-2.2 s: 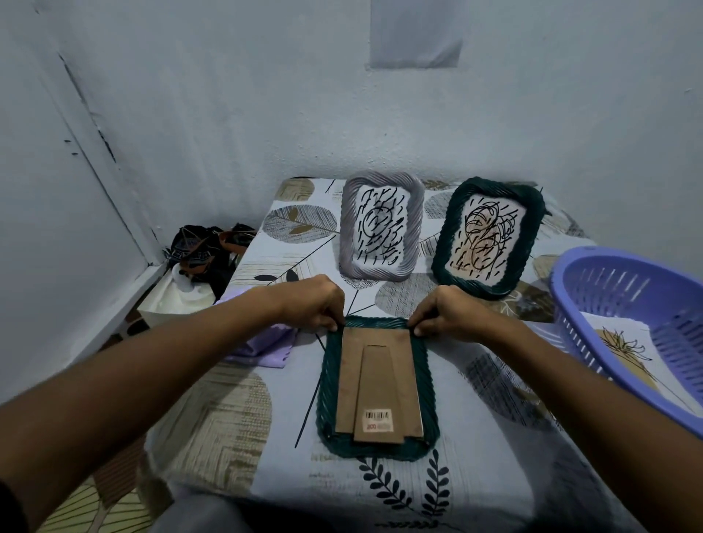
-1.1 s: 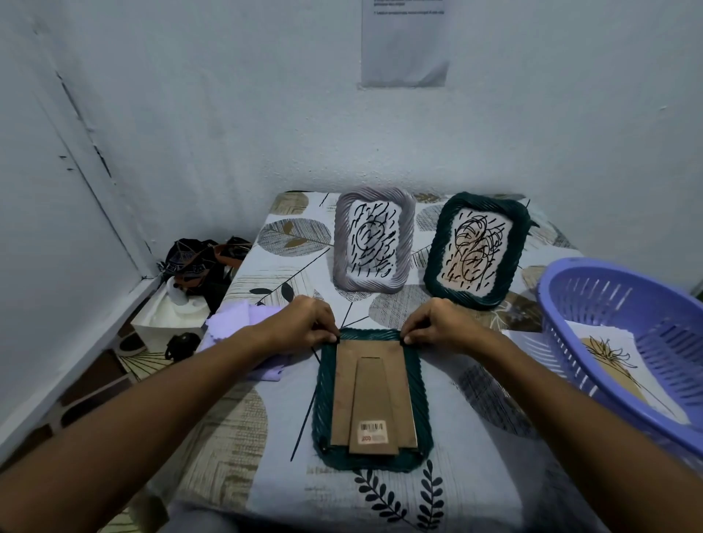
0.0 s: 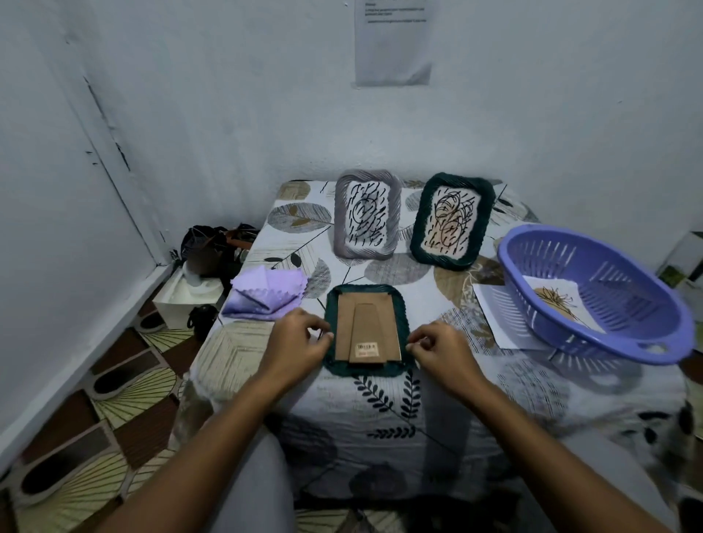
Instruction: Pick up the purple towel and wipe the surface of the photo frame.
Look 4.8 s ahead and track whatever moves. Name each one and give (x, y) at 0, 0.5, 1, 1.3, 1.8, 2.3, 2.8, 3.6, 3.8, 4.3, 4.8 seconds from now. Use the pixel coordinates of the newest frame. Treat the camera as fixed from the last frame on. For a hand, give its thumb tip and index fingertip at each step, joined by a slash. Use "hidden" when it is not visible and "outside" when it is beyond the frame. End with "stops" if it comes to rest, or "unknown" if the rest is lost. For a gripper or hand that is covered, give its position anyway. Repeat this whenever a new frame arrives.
left hand: (330, 334)/(330, 328) (343, 366)/(341, 349) (345, 369)/(338, 351) (343, 369)/(327, 355) (347, 368)/(328, 351) (348, 366)/(332, 349) (351, 369)/(334, 349) (393, 403)/(391, 343) (394, 407)/(393, 343) (393, 406)/(392, 343) (365, 373)/(347, 326)
right hand: (411, 344)/(406, 345) (399, 366)/(396, 347) (396, 365)/(395, 348) (399, 371)/(405, 353) (387, 368)/(401, 355) (387, 367)/(396, 352) (388, 367)/(396, 354) (399, 381)/(402, 355) (398, 381)/(398, 353) stops

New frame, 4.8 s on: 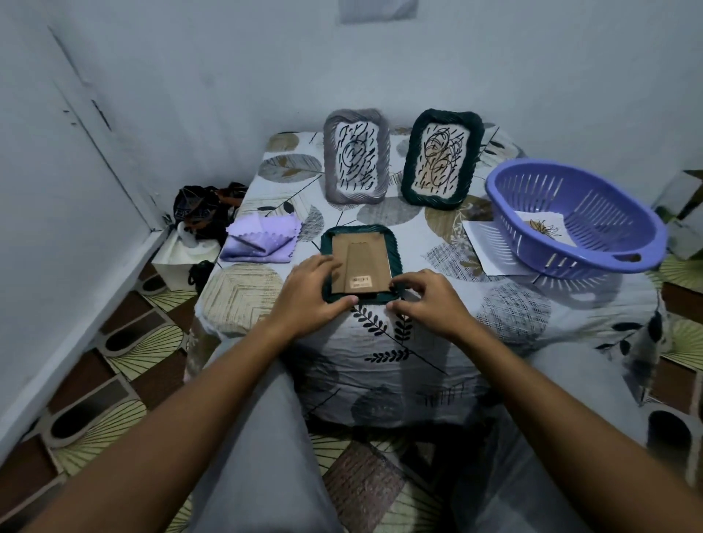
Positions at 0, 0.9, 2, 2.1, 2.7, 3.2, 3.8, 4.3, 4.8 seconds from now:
dark green photo frame: (361, 264) (361, 264) (360, 262) (362, 260) (379, 203) (374, 226) (365, 252) stops
left hand: (359, 298)/(340, 260) (338, 300)/(328, 285) (346, 256)/(330, 243) (346, 250)/(333, 242) (379, 165)/(380, 173) (333, 203)/(354, 208) (330, 240)/(329, 237) (333, 240)/(330, 250) (235, 232)/(232, 224)
right hand: (386, 305)/(390, 279) (375, 310)/(380, 269) (398, 258)/(398, 258) (398, 256)/(392, 256) (366, 191)/(366, 178) (412, 214)/(402, 207) (401, 238)/(398, 242) (399, 238)/(400, 243) (268, 222)/(269, 221)

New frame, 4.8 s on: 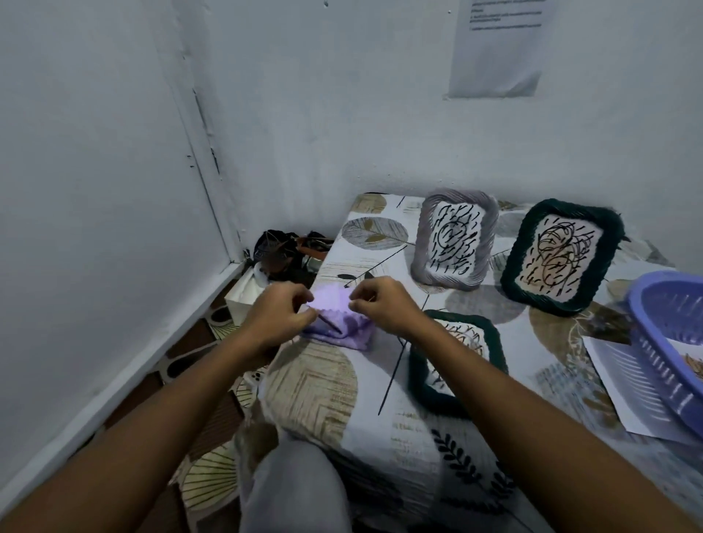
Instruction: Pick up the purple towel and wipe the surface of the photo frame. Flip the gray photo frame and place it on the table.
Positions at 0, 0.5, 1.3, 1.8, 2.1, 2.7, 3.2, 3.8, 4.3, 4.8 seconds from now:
purple towel: (335, 316) (333, 319) (331, 319) (340, 320) (345, 315) (387, 310) (539, 342) (501, 336) (501, 339) (480, 325)
left hand: (315, 310)/(313, 299) (309, 336)/(310, 315) (301, 332)/(308, 320) (316, 311)/(306, 305) (317, 307)/(322, 302) (375, 270)/(380, 264) (438, 311)/(443, 297) (449, 402)/(423, 332) (447, 405)/(420, 329) (446, 409)/(420, 329)
right hand: (351, 305)/(352, 302) (323, 298)/(337, 309) (334, 315)/(334, 309) (334, 293)/(340, 277) (342, 286)/(345, 268) (407, 287)/(377, 273) (550, 311)/(525, 310) (472, 314)/(481, 320) (465, 322)/(463, 312) (442, 321)/(434, 313)

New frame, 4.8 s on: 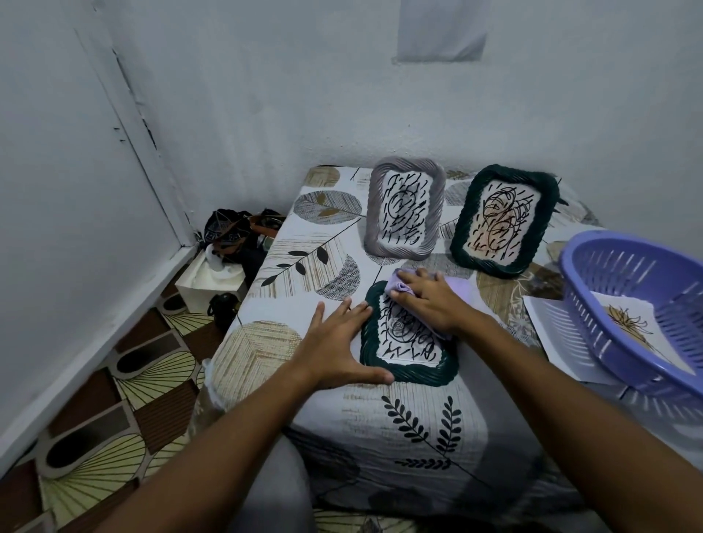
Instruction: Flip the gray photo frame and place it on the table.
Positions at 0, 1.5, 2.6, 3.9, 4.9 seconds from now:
purple towel: (431, 292) (451, 296) (461, 318) (467, 345) (446, 340)
right hand: (393, 291)/(386, 284) (417, 292)/(434, 304) (431, 319)/(440, 339) (434, 356)/(432, 368) (406, 358)/(405, 356)

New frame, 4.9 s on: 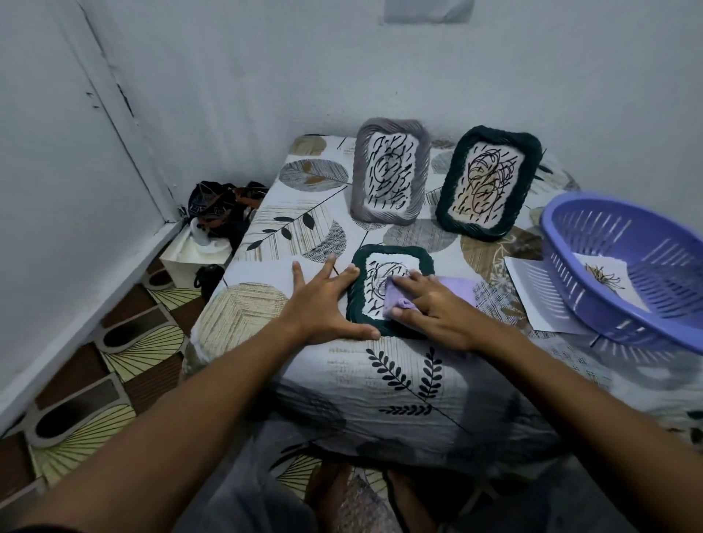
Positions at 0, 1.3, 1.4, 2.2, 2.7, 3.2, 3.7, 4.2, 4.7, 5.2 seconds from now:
purple towel: (428, 296) (412, 272) (412, 268) (427, 264) (428, 260) (429, 263) (433, 271) (429, 272) (429, 267) (408, 268)
right hand: (389, 311)/(390, 314) (370, 266)/(379, 275) (369, 259)/(379, 268) (379, 259)/(389, 270) (383, 264)/(386, 266) (383, 271)/(385, 273) (395, 290)/(393, 287) (389, 291)/(389, 285) (395, 279)/(411, 286) (369, 286)/(371, 276)

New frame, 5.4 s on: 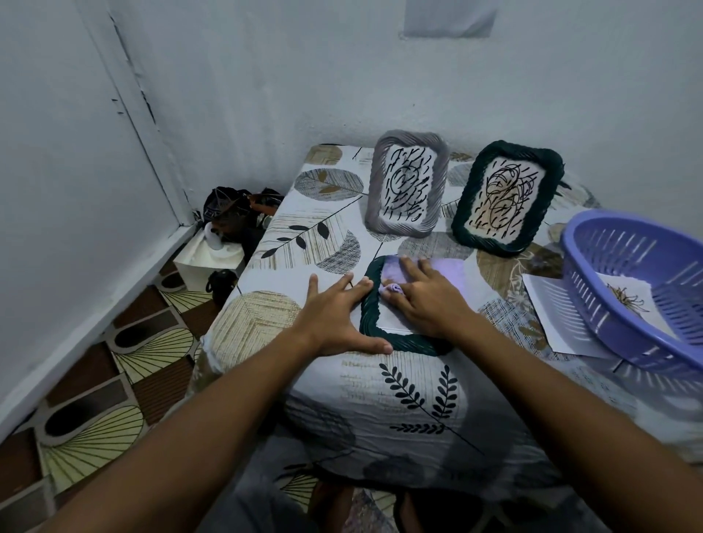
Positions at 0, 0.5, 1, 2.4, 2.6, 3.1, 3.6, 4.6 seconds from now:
purple towel: (424, 279) (423, 279) (424, 278) (451, 304) (459, 295) (455, 296) (447, 297) (433, 294)
right hand: (385, 292)/(384, 279) (386, 293)/(383, 281) (382, 289)/(381, 277) (423, 320)/(424, 322) (430, 306)/(436, 313) (423, 314)/(422, 317) (407, 317)/(411, 315) (392, 315)/(397, 280)

